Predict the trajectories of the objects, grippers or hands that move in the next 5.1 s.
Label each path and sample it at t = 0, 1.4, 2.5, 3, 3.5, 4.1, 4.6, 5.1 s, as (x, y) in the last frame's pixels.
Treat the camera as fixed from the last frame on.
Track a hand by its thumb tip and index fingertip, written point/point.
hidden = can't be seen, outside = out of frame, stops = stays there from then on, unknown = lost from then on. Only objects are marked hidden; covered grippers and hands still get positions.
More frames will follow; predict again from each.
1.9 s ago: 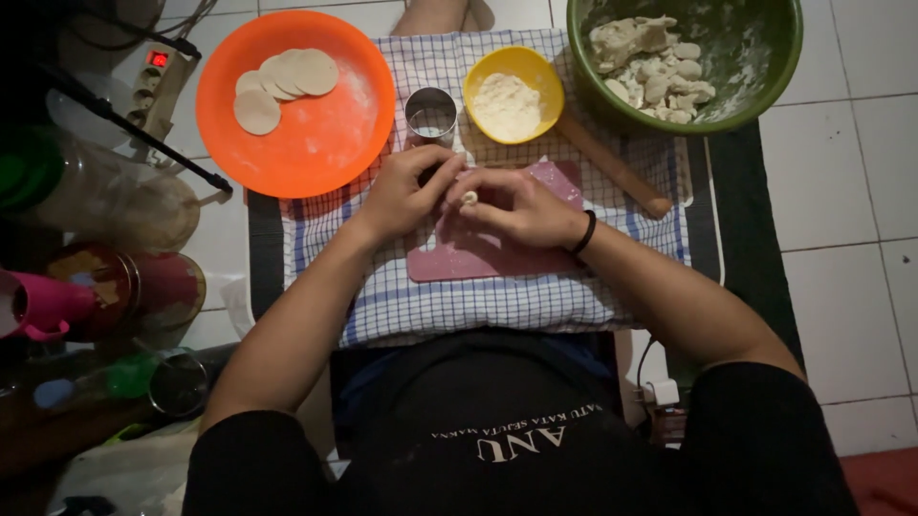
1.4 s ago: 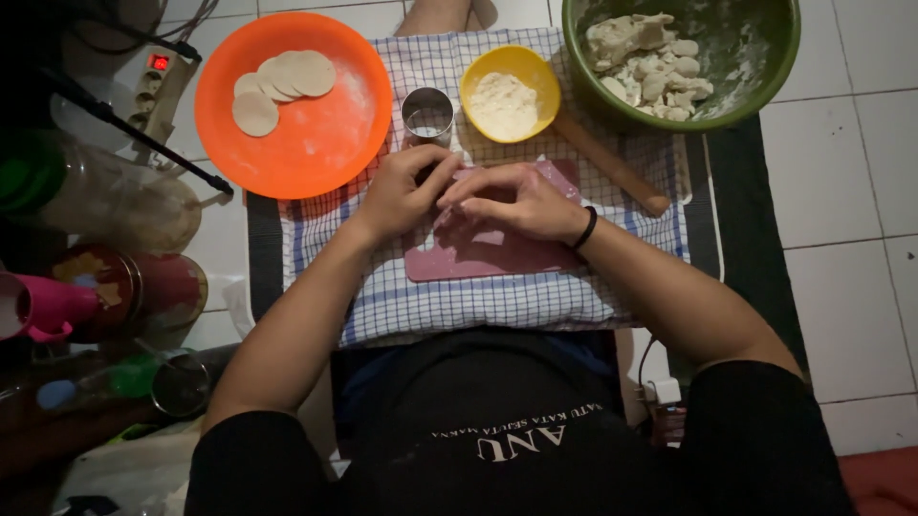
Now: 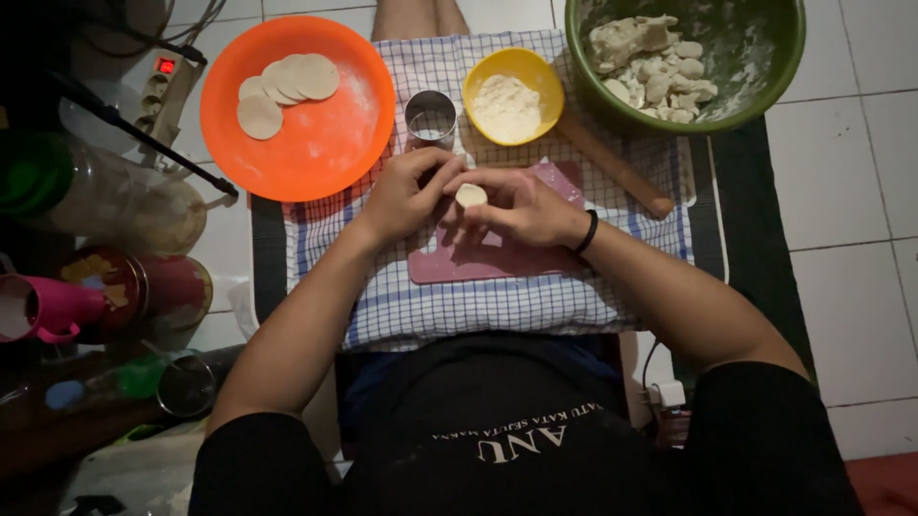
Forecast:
right hand: (465, 210)/(443, 186) (468, 207)/(447, 183) (466, 208)/(449, 196) (465, 205)/(449, 207) (457, 216)/(431, 177) (469, 199)/(455, 207) (464, 238)/(447, 209) (465, 207)/(452, 214)

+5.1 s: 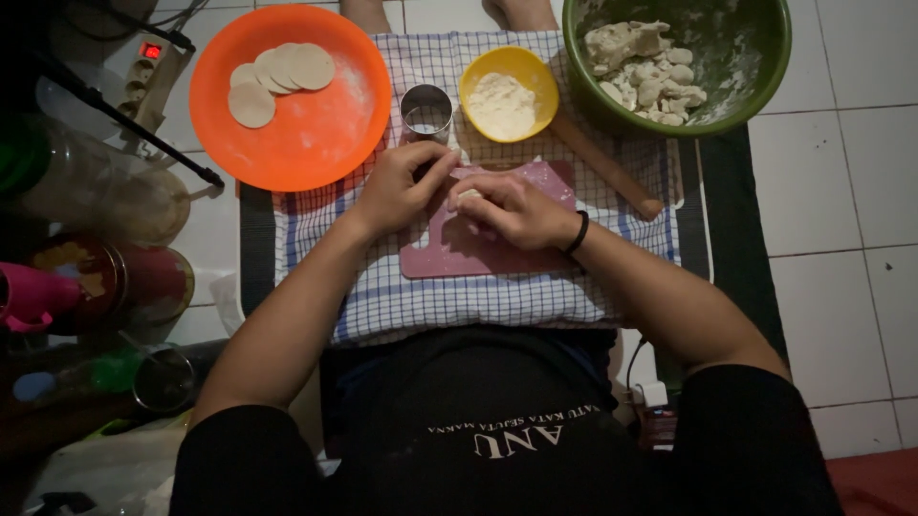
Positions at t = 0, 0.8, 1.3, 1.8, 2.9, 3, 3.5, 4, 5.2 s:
right hand: (465, 206)/(451, 212) (484, 217)/(446, 188) (467, 215)/(455, 189) (473, 217)/(461, 213) (469, 194)/(454, 192) (471, 197)/(459, 203) (469, 201)/(439, 175) (469, 215)/(459, 189) (470, 191)/(455, 183)

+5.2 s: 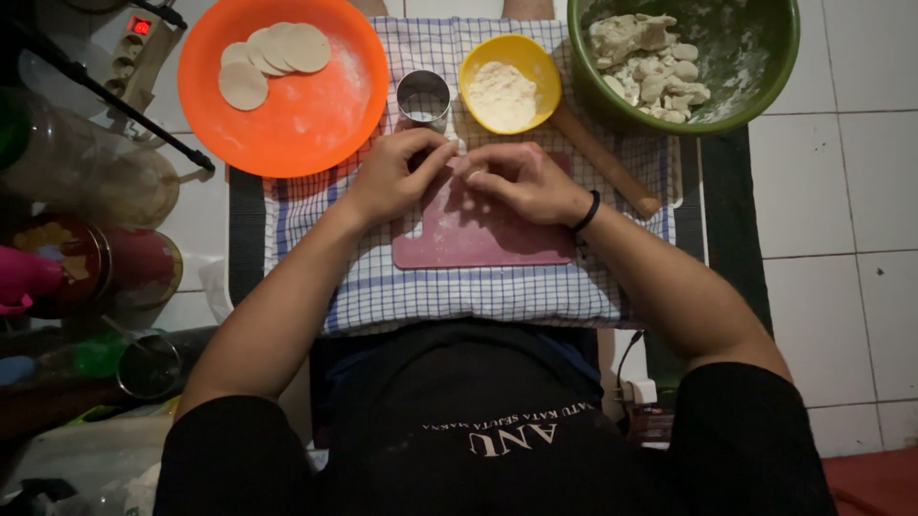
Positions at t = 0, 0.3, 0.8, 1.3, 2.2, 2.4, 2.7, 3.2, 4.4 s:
small piece of white dough: hidden hidden (468, 173) (468, 172) (480, 171) (480, 173) (474, 166) (485, 189) (480, 178)
right hand: (471, 180)/(456, 171) (471, 175)/(455, 178) (476, 173)/(447, 151) (473, 179)/(448, 154) (472, 180)/(459, 174) (471, 182)/(459, 180) (468, 195)/(448, 142) (478, 177)/(467, 182) (470, 189)/(463, 188)

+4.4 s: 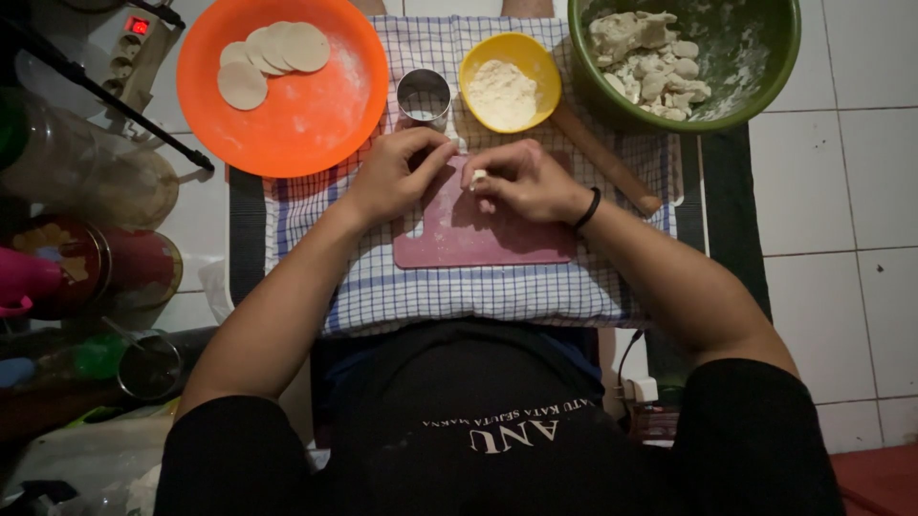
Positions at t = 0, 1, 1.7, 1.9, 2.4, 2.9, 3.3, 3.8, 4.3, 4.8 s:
right hand: (469, 188)/(462, 187) (466, 187)/(456, 183) (464, 188)/(452, 173) (469, 180)/(452, 178) (459, 206)/(444, 157) (462, 185)/(446, 158) (468, 179)/(458, 190) (471, 184)/(450, 173) (473, 178)/(457, 147) (471, 184)/(450, 161)

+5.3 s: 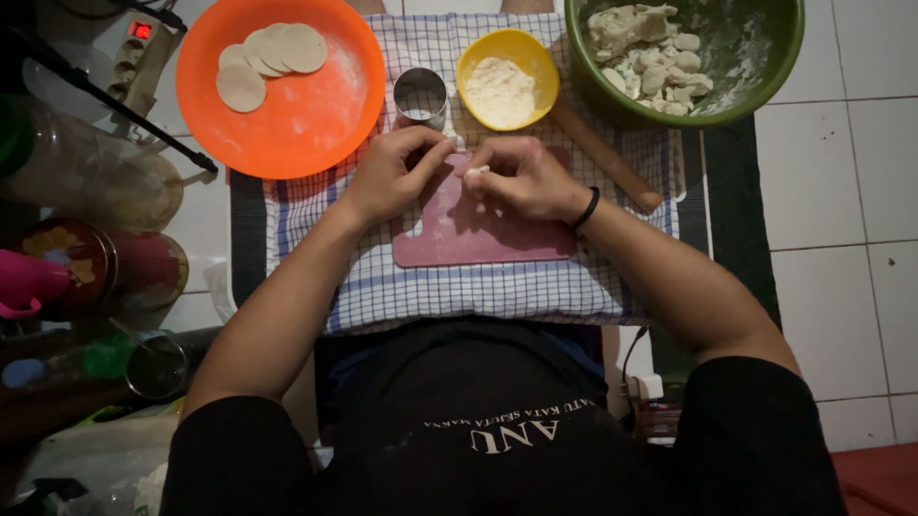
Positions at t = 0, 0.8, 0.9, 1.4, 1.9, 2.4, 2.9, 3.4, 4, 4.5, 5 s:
small piece of white dough: (476, 172) (464, 172) (467, 173) (476, 179) (467, 170) (475, 167) (477, 161) (469, 154) (477, 166) (473, 163) (482, 167)
right hand: (468, 178)/(466, 178) (463, 207)/(448, 166) (460, 202)/(446, 167) (464, 200)/(457, 183) (470, 163)/(448, 164) (465, 183)/(446, 152) (468, 168)/(453, 166) (488, 148)/(456, 114) (474, 176)/(455, 165) (467, 181)/(447, 164) (471, 176)/(450, 146)

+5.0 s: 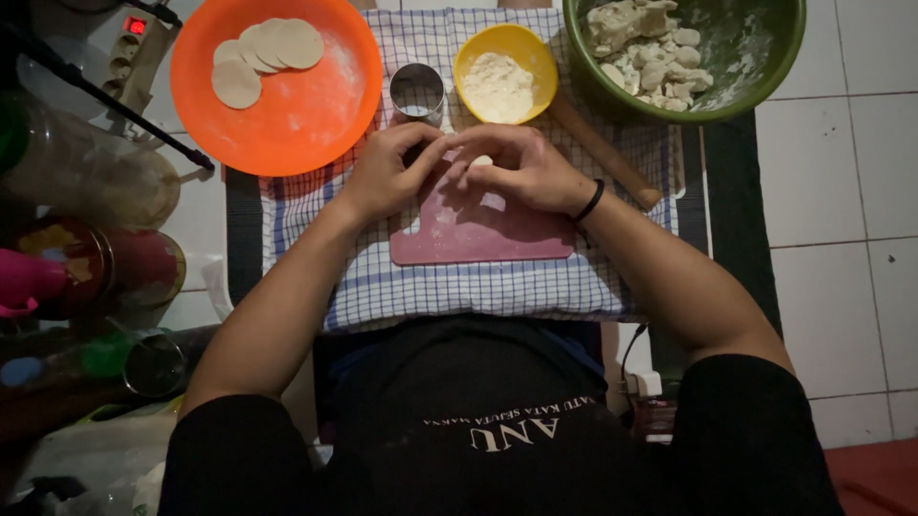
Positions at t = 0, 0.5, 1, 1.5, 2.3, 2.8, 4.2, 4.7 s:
small piece of white dough: (480, 163) (473, 166) (466, 169) (469, 173) (470, 181) hidden hidden (482, 166)
left hand: (443, 145)/(450, 148) (445, 143)/(451, 148) (445, 149)/(452, 150) (383, 167)/(429, 119) (451, 135)/(469, 112) (482, 150)/(517, 148) (456, 127)/(498, 138) (456, 129)/(495, 136)
right hand: (469, 172)/(449, 143) (471, 174)/(459, 178) (459, 199)/(437, 152) (455, 209)/(440, 178) (462, 194)/(447, 172) (467, 182)/(472, 186) (472, 173)/(455, 176) (474, 176)/(459, 165)

